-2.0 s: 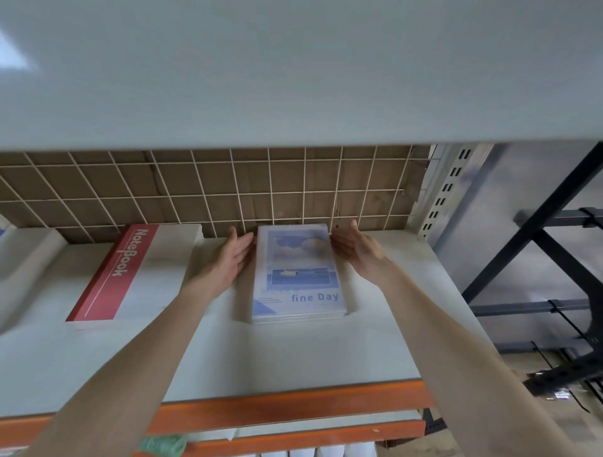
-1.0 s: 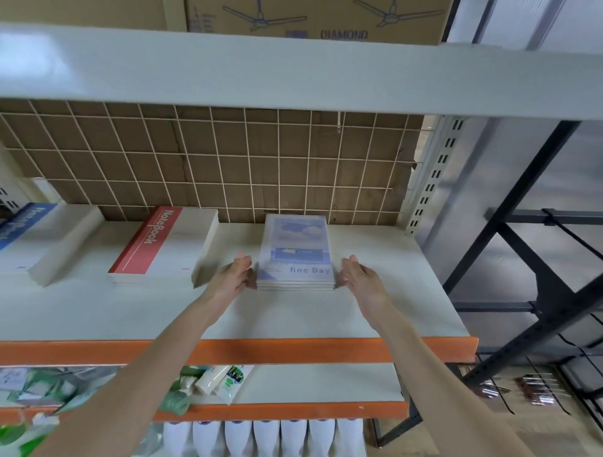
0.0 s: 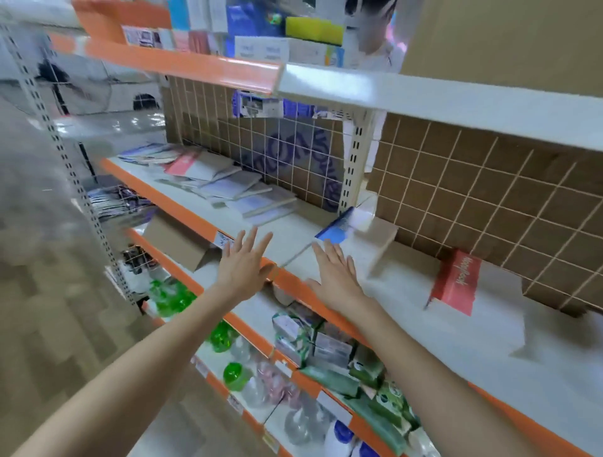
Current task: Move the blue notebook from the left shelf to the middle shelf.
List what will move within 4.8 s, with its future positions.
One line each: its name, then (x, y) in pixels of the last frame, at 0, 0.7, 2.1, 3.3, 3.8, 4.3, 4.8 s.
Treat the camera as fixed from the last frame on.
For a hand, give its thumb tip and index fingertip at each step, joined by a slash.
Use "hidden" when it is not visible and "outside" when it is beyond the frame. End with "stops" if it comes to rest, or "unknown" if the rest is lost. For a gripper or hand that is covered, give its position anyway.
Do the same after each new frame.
red and white notebook: (198, 165) (198, 165) (182, 172) (439, 278) (475, 298) (486, 296) (487, 293)
left hand: (273, 261)/(269, 228) (172, 190)/(170, 171) (165, 183)/(179, 171) (401, 275)/(441, 262) (450, 316)/(468, 294) (443, 304)/(450, 282) (442, 299)/(443, 280)
right hand: (309, 275)/(316, 239) (199, 192)/(209, 170) (186, 187)/(192, 178) (448, 312)/(456, 274) (480, 337)/(488, 306) (494, 332)/(517, 312) (499, 330)/(520, 319)

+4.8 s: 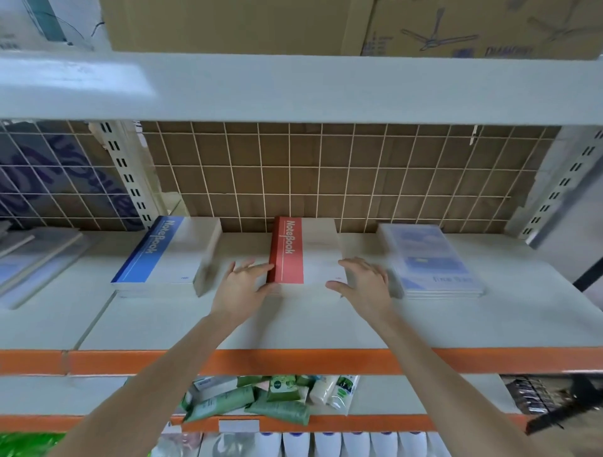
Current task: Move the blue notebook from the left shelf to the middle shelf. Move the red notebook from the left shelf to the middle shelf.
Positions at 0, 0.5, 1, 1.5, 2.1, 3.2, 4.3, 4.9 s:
red and white notebook: outside outside outside outside outside outside (189, 261) (305, 268)
left hand: (274, 279)/(270, 259) (274, 280)/(272, 261) (274, 289)/(265, 249) (95, 322)/(62, 278) outside outside (119, 297)/(156, 257) (285, 311)/(289, 270)
right hand: (327, 281)/(339, 260) (329, 281)/(336, 260) (325, 288)/(336, 248) (115, 325)/(120, 270) outside outside (226, 306)/(212, 257) (323, 305)/(325, 265)

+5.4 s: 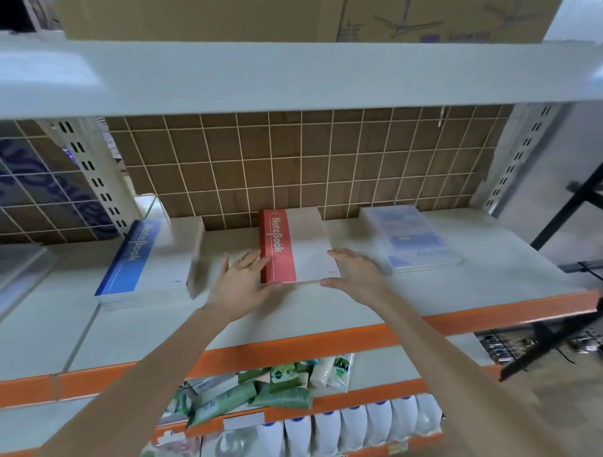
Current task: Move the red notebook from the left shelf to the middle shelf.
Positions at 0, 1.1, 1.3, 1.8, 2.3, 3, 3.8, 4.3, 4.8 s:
red and white notebook: hidden hidden hidden hidden outside outside outside outside (125, 361)
left hand: (279, 280)/(269, 247) (274, 272)/(268, 247) (275, 272)/(268, 247) (200, 300)/(183, 258) outside outside outside outside (77, 412)/(89, 355)
right hand: (319, 280)/(327, 248) (325, 267)/(327, 246) (325, 267)/(327, 245) (246, 288)/(245, 242) outside outside outside outside (149, 434)/(127, 364)

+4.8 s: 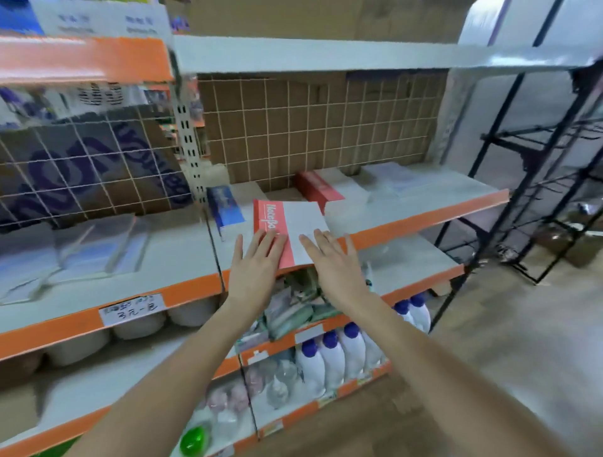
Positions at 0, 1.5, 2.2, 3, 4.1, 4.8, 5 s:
red and white notebook: (294, 232) (338, 185) (335, 184) stops
left hand: (274, 264)/(280, 225) (333, 204)/(321, 190) (327, 201)/(318, 189) (329, 201)/(320, 189) (272, 261)/(234, 240) outside outside
right hand: (324, 262)/(303, 227) (358, 199)/(354, 184) (352, 199)/(350, 186) (352, 199)/(350, 187) (290, 252)/(271, 220) (30, 353)/(17, 303) outside

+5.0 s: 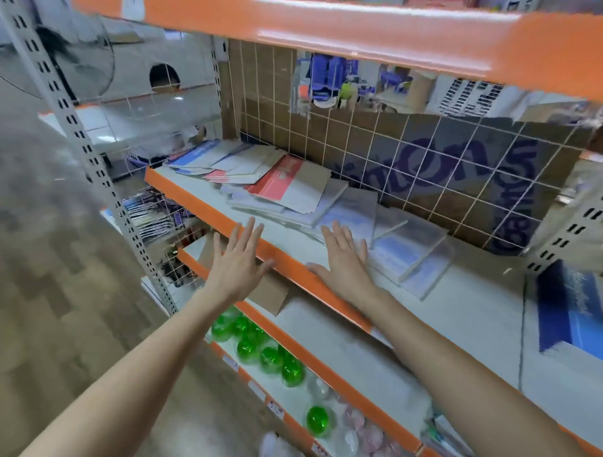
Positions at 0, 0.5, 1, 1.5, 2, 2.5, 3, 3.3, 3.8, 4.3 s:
red and white notebook: (293, 183) (293, 183) (293, 200) (349, 245) outside outside outside outside outside outside
left hand: (273, 256)/(259, 220) (282, 214)/(282, 172) (259, 210)/(277, 191) (305, 255)/(336, 230) outside outside outside outside outside outside
right hand: (307, 261)/(324, 223) (276, 213)/(301, 181) (302, 236)/(293, 200) (351, 308)/(351, 246) outside outside outside outside outside outside

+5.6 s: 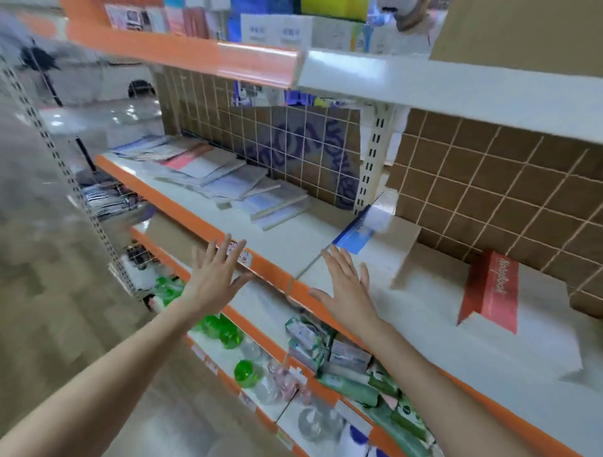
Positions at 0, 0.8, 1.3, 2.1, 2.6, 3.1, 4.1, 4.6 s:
red and white notebook: (201, 160) (201, 160) (201, 160) (205, 186) (304, 241) (473, 336) (524, 303) (524, 301)
left hand: (259, 274)/(244, 238) (166, 191)/(161, 168) (185, 183)/(188, 154) (175, 189)/(193, 174) (261, 241)/(289, 227) (413, 332)/(468, 324) (491, 321)/(498, 295) (488, 314)/(485, 288)
right hand: (308, 284)/(323, 246) (190, 191)/(208, 171) (176, 182)/(203, 161) (197, 211)/(199, 182) (289, 292)/(302, 249) (472, 430)/(497, 363) (527, 346)/(545, 319) (552, 351)/(568, 330)

